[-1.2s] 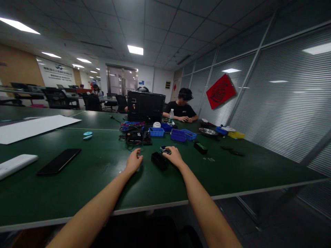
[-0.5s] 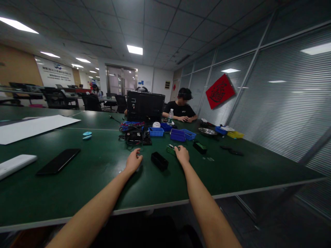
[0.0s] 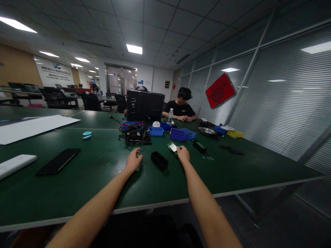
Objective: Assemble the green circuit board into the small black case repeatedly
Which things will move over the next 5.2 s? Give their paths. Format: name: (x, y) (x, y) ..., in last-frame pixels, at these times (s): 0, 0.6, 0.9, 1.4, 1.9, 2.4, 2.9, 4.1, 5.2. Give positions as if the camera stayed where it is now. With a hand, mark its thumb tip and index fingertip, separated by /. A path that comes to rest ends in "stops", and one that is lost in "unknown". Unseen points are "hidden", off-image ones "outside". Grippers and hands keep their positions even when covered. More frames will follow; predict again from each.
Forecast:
green circuit board: (173, 149) (174, 147) (168, 148) (164, 144) (158, 151) (157, 155) (167, 148) (171, 147) hidden
small black case: (159, 161) (159, 161) (162, 160) (157, 157) (157, 158) (157, 158) (167, 151) (175, 147) (168, 148)
left hand: (141, 155)/(140, 149) (155, 160)/(152, 145) (159, 164)/(158, 149) (153, 162)/(149, 147) (153, 162)/(149, 146) (153, 161)/(150, 146) (151, 159)/(148, 147) stops
right hand: (177, 147)/(178, 148) (175, 150)/(178, 146) (170, 151)/(171, 146) (168, 148)/(168, 143) (163, 154)/(161, 148) (163, 154)/(162, 147) (168, 154)/(172, 150) (173, 152)/(178, 146) (166, 150)/(172, 145)

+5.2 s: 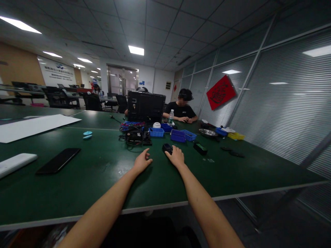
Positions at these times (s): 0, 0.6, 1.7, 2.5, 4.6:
small black case: (168, 149) (159, 154) (160, 152) (152, 152) (154, 154)
right hand: (167, 152)/(172, 146) (160, 158)/(161, 152) (161, 152)/(164, 147) (157, 156)/(155, 158) (163, 151)/(161, 153)

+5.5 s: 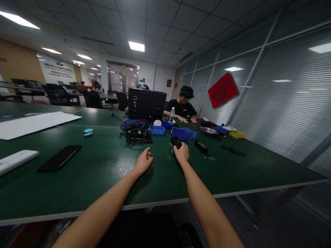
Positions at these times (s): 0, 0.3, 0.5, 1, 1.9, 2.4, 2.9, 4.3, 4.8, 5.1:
green circuit board: (172, 149) (172, 149) (172, 149) (172, 149) (173, 147) (176, 147) (170, 150) (159, 150) (157, 155) (158, 155)
small black case: (176, 143) (171, 140) (159, 150) (159, 152) (158, 155) stops
right hand: (176, 146)/(181, 143) (173, 143)/(175, 140) (164, 148)/(163, 147) (160, 156)/(161, 147) (175, 149)/(177, 147) (176, 150)/(178, 147) (176, 147)/(174, 149) (163, 153)/(162, 148) (162, 156)/(161, 150) (161, 160)/(160, 153)

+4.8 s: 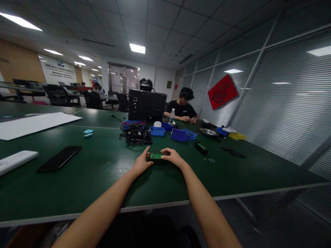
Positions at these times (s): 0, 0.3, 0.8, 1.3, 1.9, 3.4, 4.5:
green circuit board: (157, 156) (158, 157) (177, 148) (166, 149) hidden hidden (163, 151)
small black case: (157, 159) (157, 159) (176, 151) (169, 149) (169, 149) (164, 151) (169, 141)
right hand: (162, 157)/(161, 152) (160, 162)/(159, 154) (177, 148)/(179, 149) (168, 154)/(170, 149) (169, 154)/(172, 149) (166, 149)/(168, 149) (170, 144)/(173, 140)

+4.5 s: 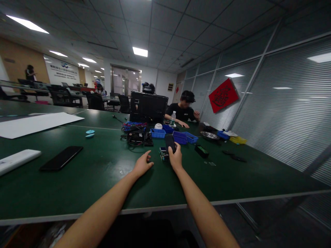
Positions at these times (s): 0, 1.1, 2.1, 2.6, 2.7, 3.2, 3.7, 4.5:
green circuit board: (164, 154) (164, 154) (164, 154) (164, 153) (164, 153) (165, 151) (160, 149) (170, 149)
small black case: (170, 143) (153, 158) (153, 157) (152, 155) (152, 155) (154, 157) (155, 156) (156, 159)
left hand: (152, 163)/(151, 151) (149, 157)/(147, 150) (156, 164)/(155, 163) (152, 161)/(153, 161) (152, 162)/(153, 161) (154, 164)/(156, 161) (155, 166)/(159, 161) (156, 166)/(157, 159)
right hand: (170, 147)/(174, 142) (160, 156)/(158, 160) (174, 149)/(172, 152) (161, 156)/(166, 152) (162, 156)/(166, 153) (165, 156)/(169, 154) (163, 153)/(163, 147) (171, 153)/(172, 148)

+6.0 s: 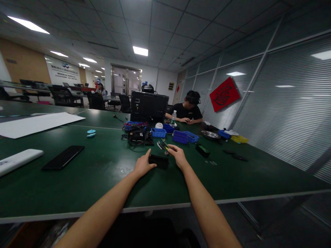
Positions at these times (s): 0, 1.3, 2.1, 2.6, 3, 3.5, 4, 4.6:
green circuit board: (163, 147) (158, 155) (161, 155) (174, 150) (165, 153) (165, 155) hidden hidden
small black case: (159, 162) (158, 160) (161, 158) (173, 153) (167, 152) (168, 154) (166, 153) (160, 155)
right hand: (168, 150)/(167, 145) (160, 160)/(160, 154) (162, 160)/(163, 154) (176, 151)/(177, 151) (169, 158)/(170, 153) (170, 151)/(172, 153) (166, 154)/(169, 152) (160, 158)/(163, 153)

